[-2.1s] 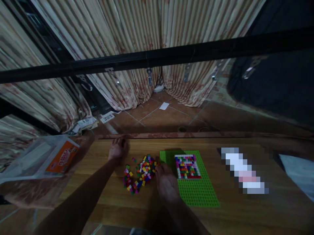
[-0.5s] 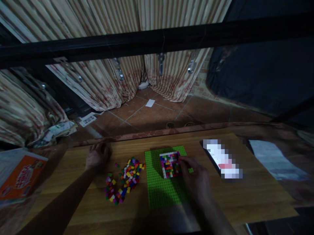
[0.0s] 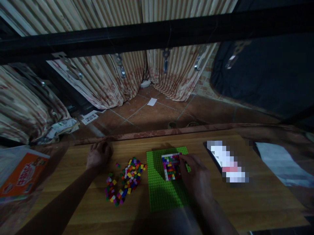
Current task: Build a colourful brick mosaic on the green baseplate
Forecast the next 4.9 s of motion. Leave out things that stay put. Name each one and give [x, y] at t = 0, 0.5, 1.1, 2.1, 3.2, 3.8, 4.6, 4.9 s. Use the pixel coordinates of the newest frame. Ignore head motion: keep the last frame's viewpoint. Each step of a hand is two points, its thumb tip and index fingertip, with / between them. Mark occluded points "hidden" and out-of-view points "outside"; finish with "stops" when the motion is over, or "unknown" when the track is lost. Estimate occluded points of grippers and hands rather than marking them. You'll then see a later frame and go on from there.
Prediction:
small yellow toy brick: hidden hidden hidden hidden [142, 167] [157, 183] [166, 161] [167, 161]
right hand: [183, 160]/[178, 157] [181, 159]/[178, 157] [185, 160]/[186, 155] [180, 156]/[180, 153] [145, 170]/[141, 172] [162, 184]/[156, 184] [170, 163]/[164, 162] [171, 164]/[166, 160]

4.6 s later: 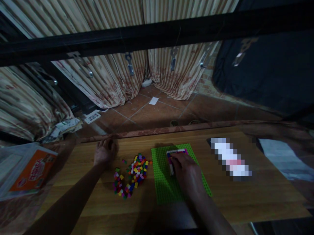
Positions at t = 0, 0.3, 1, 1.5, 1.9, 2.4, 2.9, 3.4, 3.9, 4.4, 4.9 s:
small toy brick: hidden hidden hidden hidden hidden hidden hidden [141, 176] [146, 174] [169, 161] [176, 156]
right hand: [175, 159]/[170, 157] [176, 159]/[171, 156] [175, 157]/[172, 153] [175, 157]/[170, 155] [177, 157]/[174, 151] [174, 157]/[172, 153] [153, 181]/[146, 180] [145, 177]/[141, 178] [150, 178]/[143, 175] [174, 169]/[167, 165] [179, 158]/[175, 156]

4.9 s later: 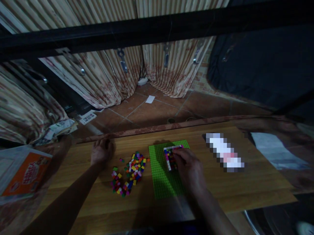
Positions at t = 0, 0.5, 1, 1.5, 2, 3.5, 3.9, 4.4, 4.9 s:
right hand: [176, 154]/[171, 152] [173, 155]/[169, 153] [174, 155]/[170, 150] [173, 153]/[171, 148] [174, 153]/[172, 146] [172, 157]/[169, 154] [147, 178]/[143, 179] [144, 173]/[140, 173] [144, 174]/[142, 177]

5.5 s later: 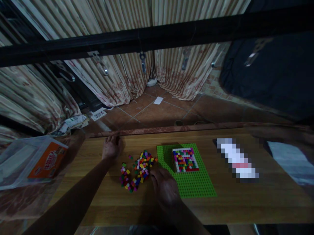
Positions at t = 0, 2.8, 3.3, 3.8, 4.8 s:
small coloured toy brick: [150, 175] [169, 192] [183, 190] [193, 159] [182, 155]
right hand: [154, 176]/[148, 175] [172, 197]/[168, 195] [186, 193]/[180, 191] [196, 163]/[190, 160] [182, 155]/[182, 151]

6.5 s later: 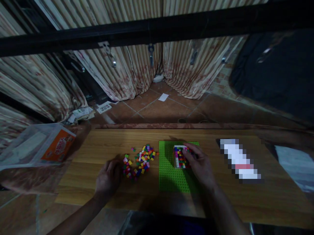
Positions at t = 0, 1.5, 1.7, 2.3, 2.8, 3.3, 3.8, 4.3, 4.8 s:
small green toy brick: hidden hidden hidden [137, 159] [152, 170] [154, 177] [152, 179] [153, 181] [155, 180]
right hand: [184, 150]/[183, 145] [140, 174]/[137, 171] [143, 172]/[140, 169] [137, 164]/[136, 166] [156, 176]/[150, 170] [157, 182]/[151, 179] [154, 183]/[149, 179] [156, 184]/[150, 181] [158, 183]/[153, 181]

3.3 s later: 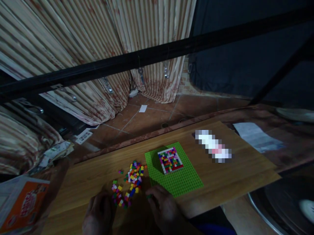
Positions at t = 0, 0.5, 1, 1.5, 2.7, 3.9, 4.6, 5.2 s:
small green toy brick: [147, 195] [145, 197] [146, 199] [148, 197] [167, 155] [169, 157] [173, 155] [171, 155]
right hand: [152, 199]/[145, 197] [148, 201]/[142, 199] [151, 200]/[143, 200] [152, 199]/[146, 199] [171, 156]/[168, 156] [168, 157]/[167, 148] [171, 156]/[171, 143] [170, 154]/[170, 146]

